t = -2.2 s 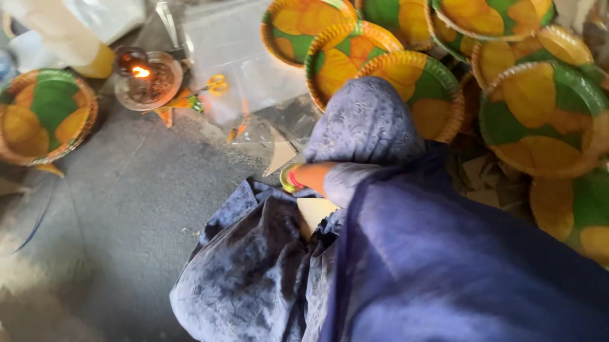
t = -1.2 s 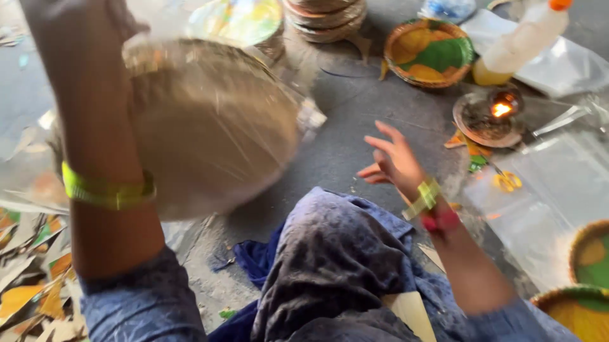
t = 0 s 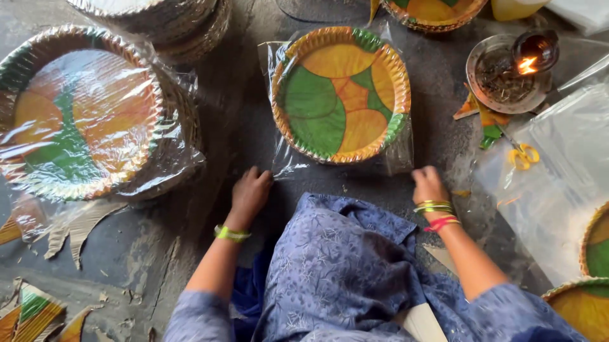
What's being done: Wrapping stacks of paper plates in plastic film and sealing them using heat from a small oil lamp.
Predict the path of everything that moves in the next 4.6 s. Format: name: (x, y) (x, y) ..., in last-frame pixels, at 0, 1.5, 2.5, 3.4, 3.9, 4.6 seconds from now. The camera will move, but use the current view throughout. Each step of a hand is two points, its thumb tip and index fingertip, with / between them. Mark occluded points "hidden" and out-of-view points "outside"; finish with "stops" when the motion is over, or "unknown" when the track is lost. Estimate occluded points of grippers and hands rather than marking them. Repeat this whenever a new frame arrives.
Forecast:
plastic-wrapped stack of paper plates: (341, 97) (353, 87) outside (410, 154) (434, 131) (428, 131)
left hand: (267, 178)/(268, 175) (284, 121)/(280, 119) (291, 66)/(292, 81) (366, 85)/(361, 95) (405, 48)/(398, 62) (386, 53)/(383, 62)
right hand: (422, 176)/(419, 166) (423, 141)/(422, 130) (533, 95)/(535, 83) (496, 120)/(497, 114) (514, 86)/(524, 85) (517, 83)/(534, 82)

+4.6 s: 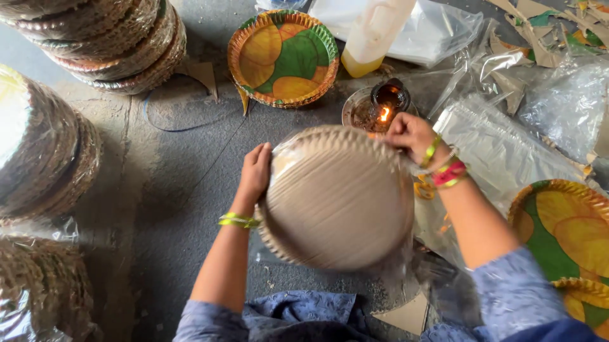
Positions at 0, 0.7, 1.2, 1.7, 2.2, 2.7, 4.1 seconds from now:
plastic-wrapped stack of paper plates: (335, 198) (350, 284) (346, 228) (348, 190) (317, 233) (250, 192) (269, 139)
left hand: (269, 144)/(273, 149) (317, 233)/(316, 217) (263, 226)/(288, 226) (292, 195)/(294, 190) (231, 197)/(251, 198) (274, 243)/(264, 229) (156, 205)/(162, 214)
right hand: (388, 135)/(400, 131) (325, 222)/(320, 210) (372, 153)/(368, 153) (386, 124)/(389, 130) (367, 185)/(365, 181) (327, 200)/(327, 171) (384, 175)/(373, 175)

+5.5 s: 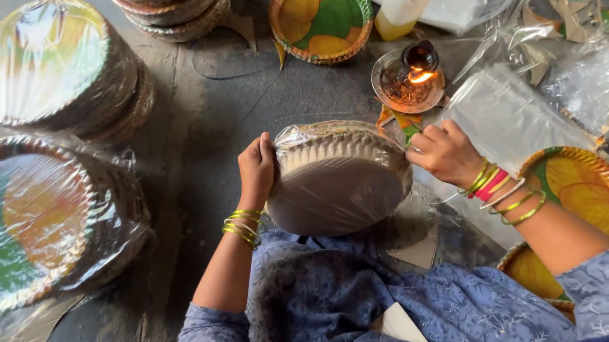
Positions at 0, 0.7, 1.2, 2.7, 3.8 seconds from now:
plastic-wrapped stack of paper plates: (338, 179) (354, 159) (368, 132) (375, 208) (389, 160)
left hand: (265, 135)/(269, 152) (286, 109)/(291, 131) (304, 83)/(309, 99) (341, 163)/(339, 152) (344, 146)/(330, 141)
right hand: (420, 153)/(415, 153) (417, 112)/(421, 105) (416, 73)/(433, 74) (350, 160)/(344, 154) (411, 94)/(414, 96)

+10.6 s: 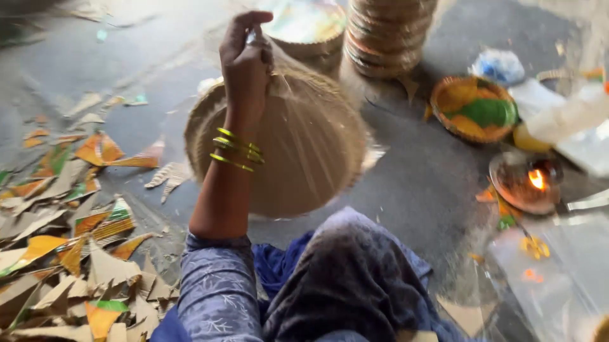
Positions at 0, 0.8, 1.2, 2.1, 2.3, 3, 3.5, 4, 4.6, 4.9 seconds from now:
plastic-wrapped stack of paper plates: (278, 143) (376, 191) (373, 185) (397, 155) (399, 152) (400, 157) (422, 145) (461, 119) (490, 97) (443, 189)
left hand: (256, 38)/(265, 15) (312, 199)/(324, 186) (305, 194)/(315, 172) (330, 187)/(328, 188) (334, 172)/(324, 180) (355, 176)/(344, 186) (362, 151)/(359, 152) (390, 113)/(382, 114) (389, 109)/(391, 120) (393, 130)/(391, 133)
right hand: (579, 216)/(567, 185) (438, 235)/(452, 224) (453, 215)/(460, 206) (436, 227)/(434, 218) (451, 217)/(453, 214) (418, 213)/(414, 216) (464, 199)/(471, 190) (528, 190)/(516, 182) (563, 181)/(553, 176) (530, 186)/(524, 188)

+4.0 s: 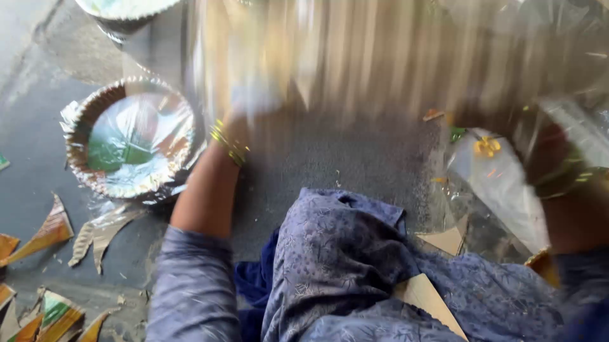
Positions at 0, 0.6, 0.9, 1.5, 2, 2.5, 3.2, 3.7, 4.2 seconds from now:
plastic-wrapped stack of paper plates: (371, 52) (391, 16) (378, 139) (393, 146) (409, 137) (408, 126) (399, 169) (403, 182) (406, 187)
left hand: (290, 75)/(283, 79) (287, 72)/(295, 84) (303, 94)/(303, 97) (333, 119)/(332, 125) (363, 79)/(363, 90) (369, 67)/(366, 78) (340, 117)/(344, 126) (368, 140)/(365, 134) (352, 156)/(355, 152)
right hand: (463, 107)/(450, 102) (495, 87)/(484, 85) (463, 103)/(459, 107) (467, 121)/(470, 114) (474, 98)/(483, 95) (463, 84)/(470, 88) (444, 127)/(452, 127) (382, 143)/(376, 132) (360, 162)/(359, 151)

